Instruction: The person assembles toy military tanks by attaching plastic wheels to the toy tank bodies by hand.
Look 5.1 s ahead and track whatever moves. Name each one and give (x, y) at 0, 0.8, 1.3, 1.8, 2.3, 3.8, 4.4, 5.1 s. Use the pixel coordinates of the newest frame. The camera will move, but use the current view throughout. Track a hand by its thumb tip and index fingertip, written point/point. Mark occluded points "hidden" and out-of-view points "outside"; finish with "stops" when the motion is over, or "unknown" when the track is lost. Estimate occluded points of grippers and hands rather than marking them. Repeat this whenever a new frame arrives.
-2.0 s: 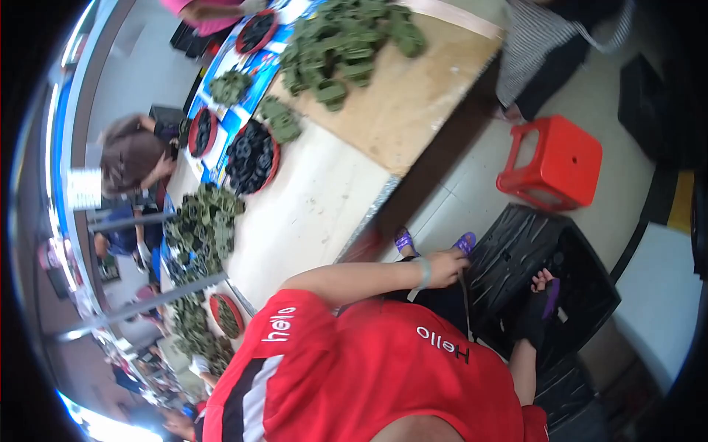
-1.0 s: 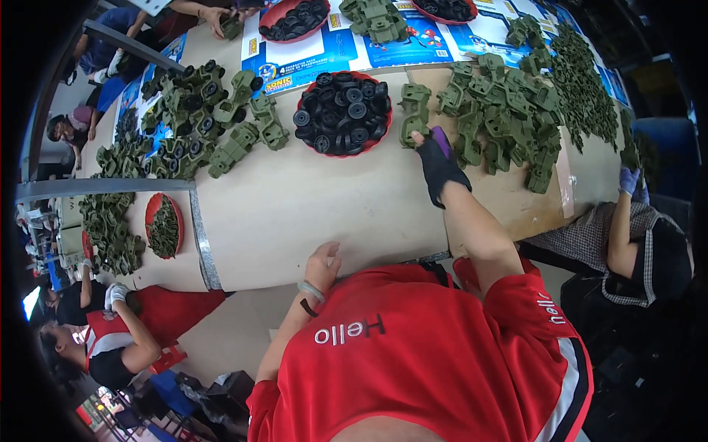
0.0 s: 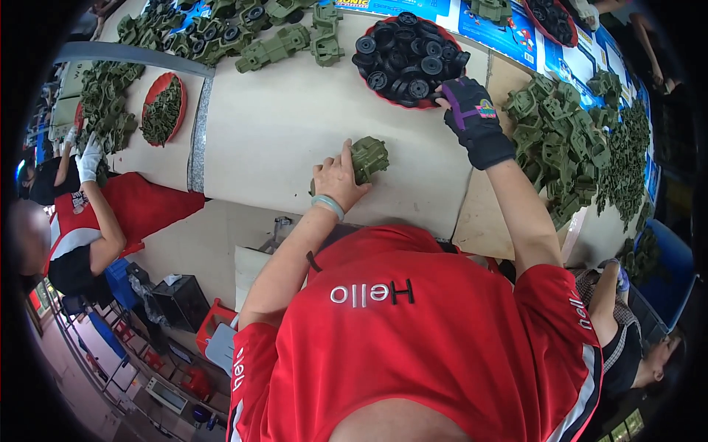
green toy vehicle body: (356, 164) (368, 168) (370, 167) (377, 166) (370, 177) (370, 162) (373, 171) (374, 194)
black plastic wheel: (441, 95) (435, 158) (391, 171) (392, 169) hidden hidden hidden (350, 175)
black plastic wheel: hidden hidden hidden hidden hidden (416, 118) (386, 166) (396, 193)
left hand: (365, 187)/(345, 138) (364, 199)/(353, 155) (359, 189)/(359, 157) (366, 193)/(360, 161) (368, 195)/(362, 165) (352, 182)/(348, 140) (358, 188)/(359, 158) (362, 205)/(365, 170)
right hand: (441, 101)/(442, 90) (441, 170)/(438, 151) (397, 184)/(386, 160) (394, 181)/(392, 153) (361, 156)/(355, 142) (418, 131)/(413, 105) (397, 178)/(392, 163) (396, 206)/(397, 181)

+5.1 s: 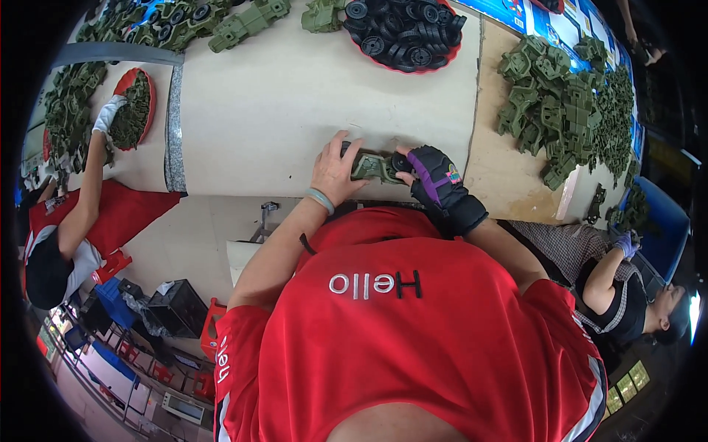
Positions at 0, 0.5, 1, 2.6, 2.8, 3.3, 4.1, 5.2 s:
green toy vehicle body: hidden hidden hidden (366, 134) (374, 132) (375, 132) (368, 149) (379, 152)
black plastic wheel: hidden hidden hidden (431, 132) (426, 129) (396, 131) hidden (364, 133)
left hand: (363, 179)/(363, 141) (362, 179)/(363, 148) (363, 181)/(362, 149) (345, 146)/(336, 115) (356, 164)/(360, 125) (363, 164)/(363, 127) (365, 169)/(362, 131) (350, 181)/(344, 138)
right hand: (402, 176)/(400, 150) (383, 144)/(378, 130) (372, 156)/(368, 139) (438, 142)/(437, 123) (431, 143)/(431, 119) (404, 145)/(395, 120) (365, 113)/(366, 101) (414, 79)/(412, 61)

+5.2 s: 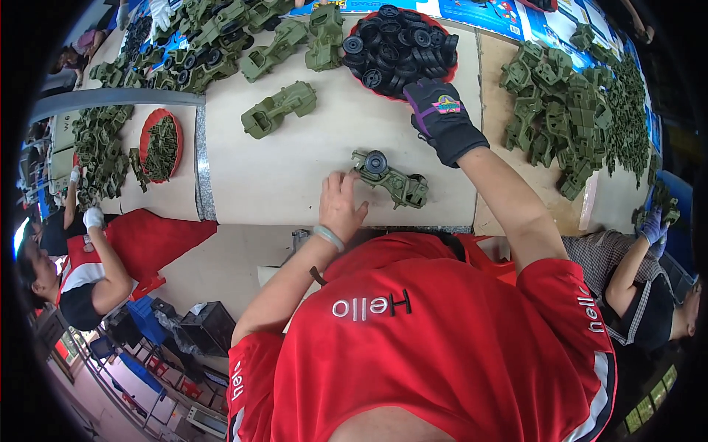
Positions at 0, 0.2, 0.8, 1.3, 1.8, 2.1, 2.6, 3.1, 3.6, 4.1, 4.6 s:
green toy vehicle body: (391, 180) (397, 184) (399, 182) (401, 185) (402, 186) (396, 187) (401, 190) (296, 118) (207, 69) stops
green toy vehicle body: (279, 108) (279, 108) (279, 108) (279, 108) (279, 108) (279, 108) (279, 108) (279, 108) (279, 108) (343, 153) (362, 176)
black plastic wheel: (375, 162) (375, 161) (369, 177) (372, 175) (374, 176) (376, 177) hidden hidden hidden hidden hidden
black plastic wheel: hidden (415, 90) (440, 153) (422, 175) (421, 175) hidden hidden hidden hidden hidden hidden
black plastic wheel: hidden hidden hidden hidden hidden hidden hidden hidden hidden (433, 62) (442, 91)
left hand: (365, 209)/(356, 169) (371, 183)/(387, 147) (381, 207)/(382, 168) (368, 197)/(380, 175) (371, 198)/(382, 175) (373, 193)/(385, 175) (381, 193)/(389, 175) (305, 143)/(286, 130) (275, 96)/(256, 62) (331, 174)/(325, 145) (350, 195)/(343, 169)
right hand: (416, 105)/(412, 88) (416, 101)/(416, 87) (449, 165)/(445, 152) (435, 184)/(420, 163) (424, 180)/(417, 162) (409, 165)/(402, 149) (408, 183)/(399, 173) (454, 111)/(449, 99) (459, 189)/(454, 177) (434, 68)/(439, 53) (449, 97)/(449, 94)

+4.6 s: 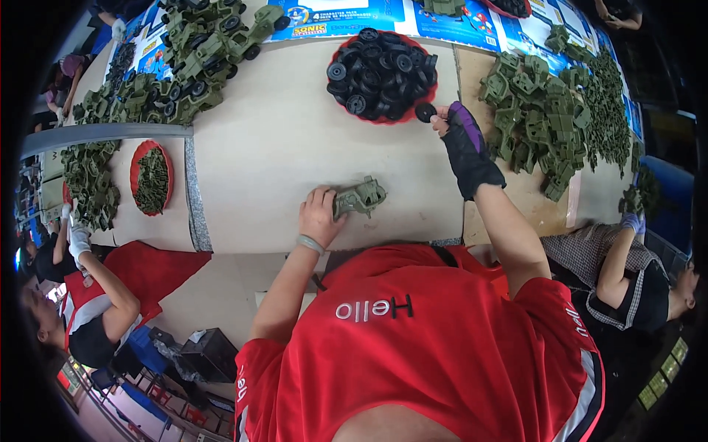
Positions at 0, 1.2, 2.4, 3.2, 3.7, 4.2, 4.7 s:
green toy vehicle body: (354, 199) (294, 163) (268, 68) stops
green toy vehicle body: hidden hidden hidden (553, 89) (425, 162) (390, 186) (394, 182)
black plastic wheel: (426, 112) (430, 181) (425, 204) (429, 204) (432, 204) (415, 175) (409, 188)
left hand: (343, 217)/(335, 192) (310, 176)/(289, 178) (292, 106)/(287, 92) (534, 114)/(554, 113) (413, 186)/(419, 171) (379, 211)/(370, 180) (385, 213)/(375, 183)
right hand: (433, 118)/(433, 113) (434, 194)/(430, 171) (425, 215)/(427, 206) (425, 217)/(428, 207) (433, 216)/(433, 201) (420, 187)/(413, 162) (417, 199)/(407, 176)

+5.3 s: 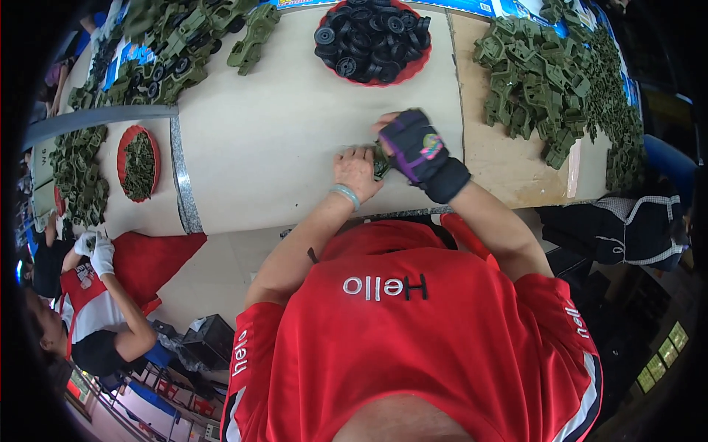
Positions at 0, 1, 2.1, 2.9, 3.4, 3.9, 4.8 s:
green toy vehicle body: (382, 161) (381, 156) (360, 173) (368, 180) (366, 182) (364, 182) hidden
black plastic wheel: hidden hidden (327, 158) (338, 169) (343, 170) (344, 175) hidden
black plastic wheel: hidden hidden (410, 144) (386, 171) hidden hidden hidden
left hand: (378, 181)/(368, 153) (376, 177)/(369, 149) (341, 188)/(345, 157) (350, 190)/(348, 168) (349, 184)/(348, 167) (350, 188)/(349, 171) (344, 162)/(331, 145)
right hand: (386, 146)/(377, 133) (390, 118)/(395, 109) (415, 152)/(411, 140) (396, 182)/(379, 163) (369, 159)/(363, 148) (364, 165)/(358, 154) (412, 71)/(407, 61)

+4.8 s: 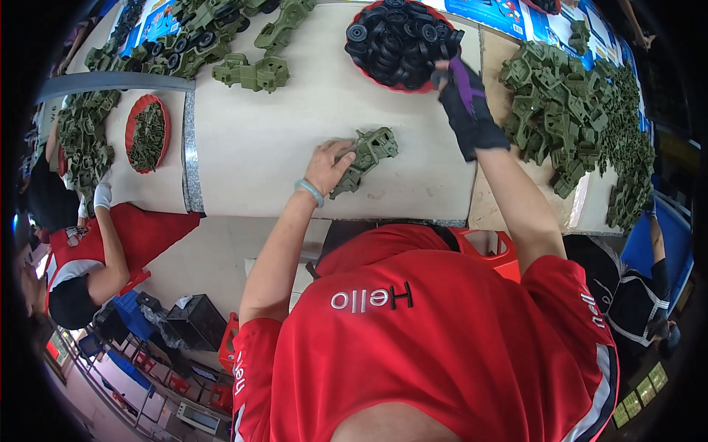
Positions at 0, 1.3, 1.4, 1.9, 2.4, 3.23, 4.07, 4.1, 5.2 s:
green toy vehicle body: (364, 158) (382, 155) (381, 156) (382, 155) (377, 165) (377, 164) (383, 164) (383, 164) (383, 184)
black plastic wheel: (439, 78) (409, 141) (400, 148) (398, 147) (378, 146) (349, 146) (355, 144) (355, 144) (368, 169)
black plastic wheel: hidden hidden hidden hidden hidden (413, 72) (402, 161) (401, 161) hidden
left hand: (358, 162)/(347, 142) (381, 184)/(363, 159) (381, 185)/(363, 160) (380, 184)/(363, 160) (382, 188)/(363, 162) (380, 194)/(363, 184) (360, 178)/(367, 147) (361, 178)/(367, 147) (375, 197)/(374, 168)
right hand: (441, 81)/(438, 71) (407, 156)/(400, 129) (403, 163)/(390, 137) (402, 130)/(390, 107) (369, 124)/(375, 116) (417, 77)/(421, 66) (412, 171)/(398, 153) (411, 170)/(399, 154) (391, 166)/(391, 153)

